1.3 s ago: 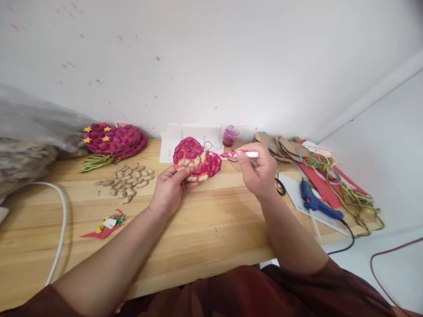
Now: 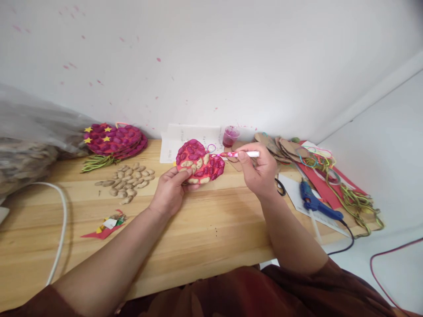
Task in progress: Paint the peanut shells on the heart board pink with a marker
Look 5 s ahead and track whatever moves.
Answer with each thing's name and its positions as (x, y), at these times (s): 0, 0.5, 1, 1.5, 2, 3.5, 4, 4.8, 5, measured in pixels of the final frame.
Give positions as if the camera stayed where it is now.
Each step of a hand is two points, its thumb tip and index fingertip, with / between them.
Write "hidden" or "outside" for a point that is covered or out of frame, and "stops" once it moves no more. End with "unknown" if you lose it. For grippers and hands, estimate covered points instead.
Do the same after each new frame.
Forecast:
white and pink marker: (239, 154) (236, 157) (239, 155) (237, 156) (239, 154) (241, 155) (235, 159) stops
right hand: (240, 154)/(238, 153) (236, 156)/(234, 156) (240, 154)/(238, 153) (238, 156)/(236, 155) (240, 153)/(239, 152) (241, 153)/(240, 153) (233, 159)/(231, 159) stops

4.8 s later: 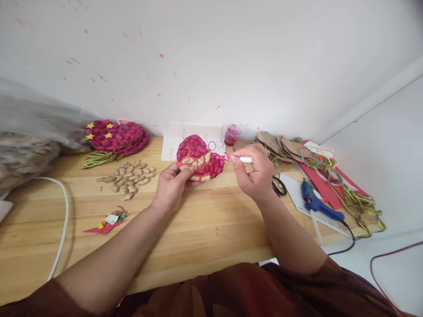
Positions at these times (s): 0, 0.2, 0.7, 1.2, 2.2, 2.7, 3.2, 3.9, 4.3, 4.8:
white and pink marker: (235, 158) (236, 157) (236, 158) (231, 163) (230, 163) (237, 157) (231, 162) (236, 154) (254, 134) (239, 127)
right hand: (234, 158)/(232, 160) (234, 157)/(232, 159) (232, 159)/(230, 158) (225, 163)/(224, 164) (226, 163)/(225, 164) (234, 157)/(233, 157) (228, 163)/(225, 163) (237, 154)/(235, 153) (257, 126)/(255, 132) (233, 126)/(236, 131)

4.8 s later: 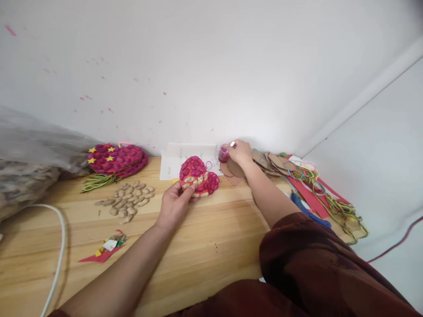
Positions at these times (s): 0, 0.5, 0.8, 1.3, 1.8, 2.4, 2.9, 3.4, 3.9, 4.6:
white and pink marker: (231, 146) (235, 144) (239, 142) (231, 177) (232, 179) (232, 182) (234, 181) (232, 181) (232, 183) (237, 179)
right hand: (225, 145)/(228, 150) (232, 141)/(233, 144) (239, 137)/(239, 142) (230, 174)/(229, 175) (231, 177)/(230, 177) (231, 181)/(229, 181) (234, 181)/(231, 180) (232, 181)/(230, 181) (230, 183)/(228, 183) (235, 178)/(234, 177)

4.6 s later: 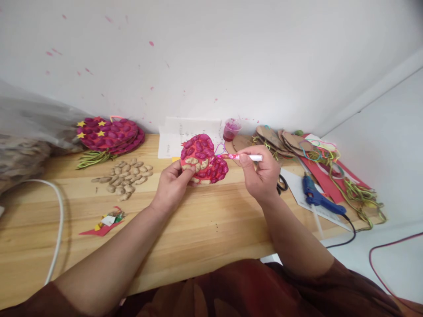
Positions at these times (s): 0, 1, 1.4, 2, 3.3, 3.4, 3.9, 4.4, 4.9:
white and pink marker: (243, 158) (247, 154) (249, 156) (249, 157) (248, 159) (249, 159) (248, 159) (241, 164) (237, 166)
right hand: (241, 157)/(239, 155) (248, 151)/(246, 152) (248, 153)/(245, 153) (247, 156)/(244, 156) (244, 156)/(246, 159) (245, 156)/(246, 160) (243, 157)/(244, 160) (235, 161)/(237, 165) (233, 163)/(234, 166)

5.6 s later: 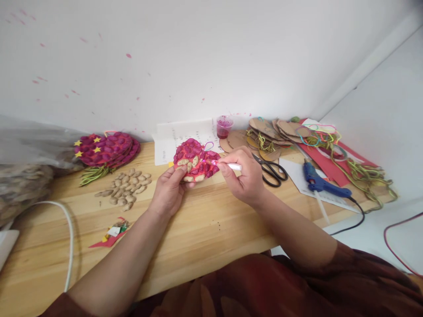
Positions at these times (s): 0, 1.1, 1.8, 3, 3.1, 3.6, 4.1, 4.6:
left hand: (191, 165)/(189, 167) (192, 166)/(190, 166) (193, 166)/(190, 166) (190, 166)/(188, 168) (192, 166)/(188, 168) (193, 169)/(191, 167) (194, 173)/(193, 168) (195, 174)/(196, 170)

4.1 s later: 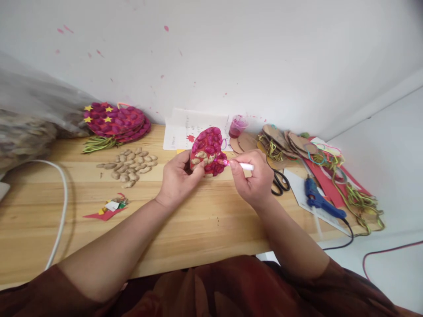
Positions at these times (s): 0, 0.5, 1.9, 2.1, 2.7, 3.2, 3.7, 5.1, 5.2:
white and pink marker: (237, 165) (239, 162) (243, 161) (244, 160) (247, 158) (245, 158) (249, 157) stops
right hand: (231, 163)/(233, 165) (234, 160)/(236, 162) (239, 157)/(240, 162) (240, 157)/(242, 161) (244, 157)/(244, 158) (243, 157)/(244, 158) (247, 155)/(247, 157) stops

